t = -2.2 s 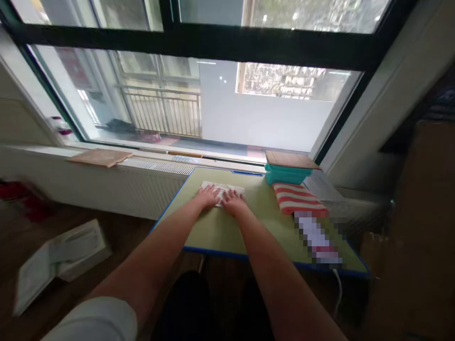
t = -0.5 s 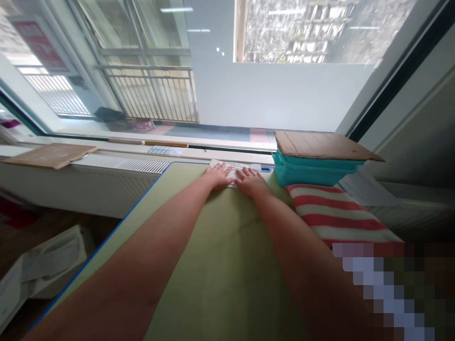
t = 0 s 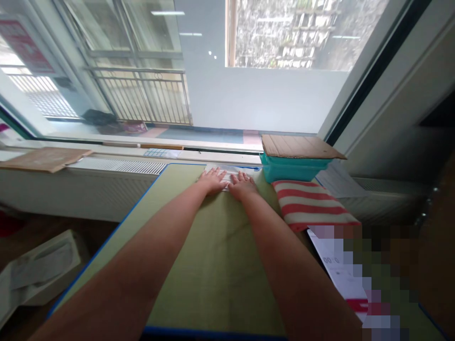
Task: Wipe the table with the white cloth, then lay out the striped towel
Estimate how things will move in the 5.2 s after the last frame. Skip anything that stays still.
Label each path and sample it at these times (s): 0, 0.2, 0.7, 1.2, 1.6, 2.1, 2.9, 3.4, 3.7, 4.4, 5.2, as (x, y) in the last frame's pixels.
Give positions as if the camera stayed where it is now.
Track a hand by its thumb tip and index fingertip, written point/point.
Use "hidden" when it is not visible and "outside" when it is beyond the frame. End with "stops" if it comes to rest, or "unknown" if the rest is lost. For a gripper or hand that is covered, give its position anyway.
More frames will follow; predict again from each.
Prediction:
white cloth: (227, 177) (226, 189) (235, 267) (247, 238) (243, 185) (241, 170) (241, 187) (261, 270) (270, 260) (267, 235) (247, 200)
right hand: (227, 182)/(232, 175) (226, 195)/(232, 186) (235, 299)/(244, 260) (251, 258)/(255, 231) (247, 193)/(252, 184) (242, 171)/(248, 166) (245, 193)/(252, 184) (268, 300)/(274, 262) (274, 287)/(282, 254) (274, 253)/(279, 231) (247, 211)/(255, 199)

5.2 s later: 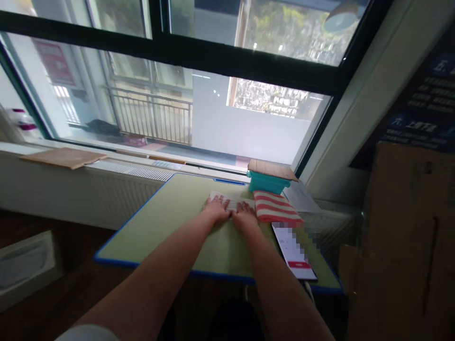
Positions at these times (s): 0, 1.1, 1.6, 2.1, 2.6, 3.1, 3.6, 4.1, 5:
white cloth: (232, 204) (215, 217) (206, 212) (192, 240) (202, 249) (194, 288) (192, 329) outside (180, 332)
red and white striped towel: (276, 207) hidden hidden hidden (261, 236) stops
left hand: (231, 212)/(227, 201) (214, 228)/(213, 214) (194, 206)/(205, 217) (178, 252)/(194, 228) (179, 248)/(208, 256) (164, 280)/(179, 260) (161, 272)/(178, 271) (181, 322)/(191, 282) (193, 323)/(187, 321)

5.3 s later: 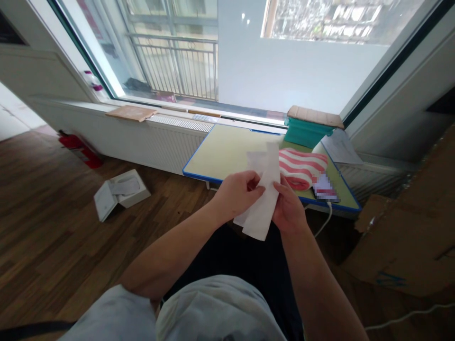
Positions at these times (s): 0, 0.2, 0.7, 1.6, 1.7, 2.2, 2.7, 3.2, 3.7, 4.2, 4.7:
white cloth: (262, 193) (265, 188) (258, 189) (261, 196) (268, 196) (275, 199) (309, 146) (293, 141) (298, 145) (304, 149) (304, 149)
red and white striped towel: (300, 168) (300, 168) (300, 168) (300, 168) (300, 168) (300, 168) (300, 168) (300, 168) (329, 151) (314, 174) (324, 160)
left hand: (264, 189)/(259, 191) (260, 189)/(257, 191) (262, 181)/(255, 183) (267, 187)/(263, 180) (266, 190)/(266, 184) (276, 169)/(281, 167) (311, 134)/(306, 135) (289, 136)/(287, 134) unknown
right hand: (272, 182)/(272, 168) (277, 183)/(284, 169) (282, 182)/(282, 170) (278, 191)/(280, 178) (281, 194)/(283, 191) (286, 185)/(280, 179) (320, 141)/(318, 138) (314, 148)/(315, 148) (351, 141)/(338, 133) (362, 143)/(349, 143) (375, 137)/(367, 149)

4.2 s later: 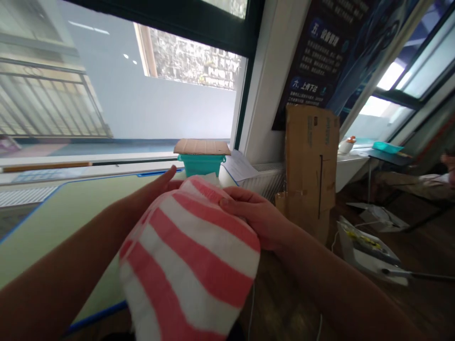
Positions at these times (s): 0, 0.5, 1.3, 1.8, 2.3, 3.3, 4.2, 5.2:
red and white striped towel: (191, 260) hidden hidden outside (61, 304) (110, 205) (71, 303) (132, 208)
right hand: (220, 201)/(213, 199) (215, 211)/(220, 225) unknown

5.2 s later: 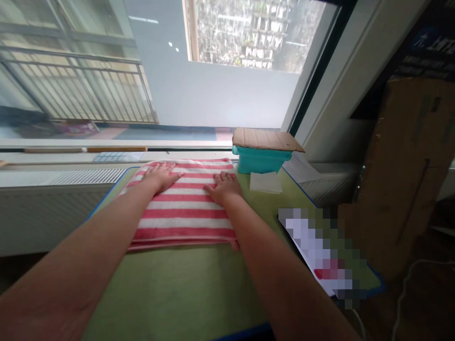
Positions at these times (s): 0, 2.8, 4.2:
red and white striped towel: (185, 204) (158, 201) outside
left hand: (181, 173)/(173, 164) (147, 174)/(136, 168) unknown
right hand: (204, 185)/(216, 174) (171, 178)/(186, 167) outside/(285, 289)

